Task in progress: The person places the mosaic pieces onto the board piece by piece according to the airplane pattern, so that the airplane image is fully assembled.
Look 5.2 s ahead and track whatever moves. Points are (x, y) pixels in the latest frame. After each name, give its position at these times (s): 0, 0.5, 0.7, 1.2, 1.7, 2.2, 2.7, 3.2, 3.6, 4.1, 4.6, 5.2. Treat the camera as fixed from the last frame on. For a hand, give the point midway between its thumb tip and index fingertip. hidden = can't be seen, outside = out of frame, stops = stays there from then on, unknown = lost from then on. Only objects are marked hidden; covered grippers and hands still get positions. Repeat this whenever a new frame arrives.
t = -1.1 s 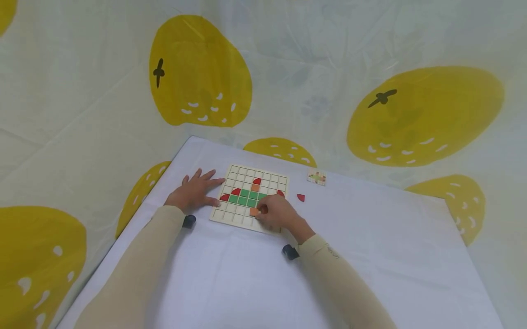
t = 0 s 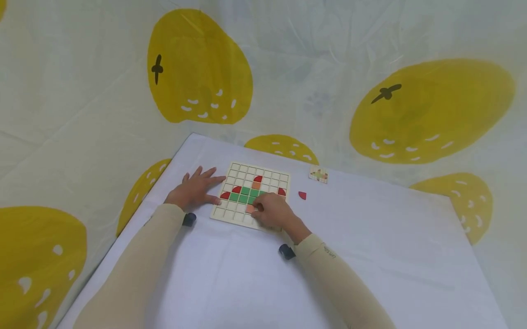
red quarter-circle mosaic piece: (302, 195) (302, 195) (303, 194) (304, 194) (302, 194) (301, 197) (295, 200) (287, 202) (279, 206) (265, 213) (254, 218) (250, 216)
right hand: (256, 213) (265, 207) (282, 202) (311, 197) (311, 198) (309, 200) (303, 203) (294, 205) (285, 209) (272, 216) (261, 221) (257, 221)

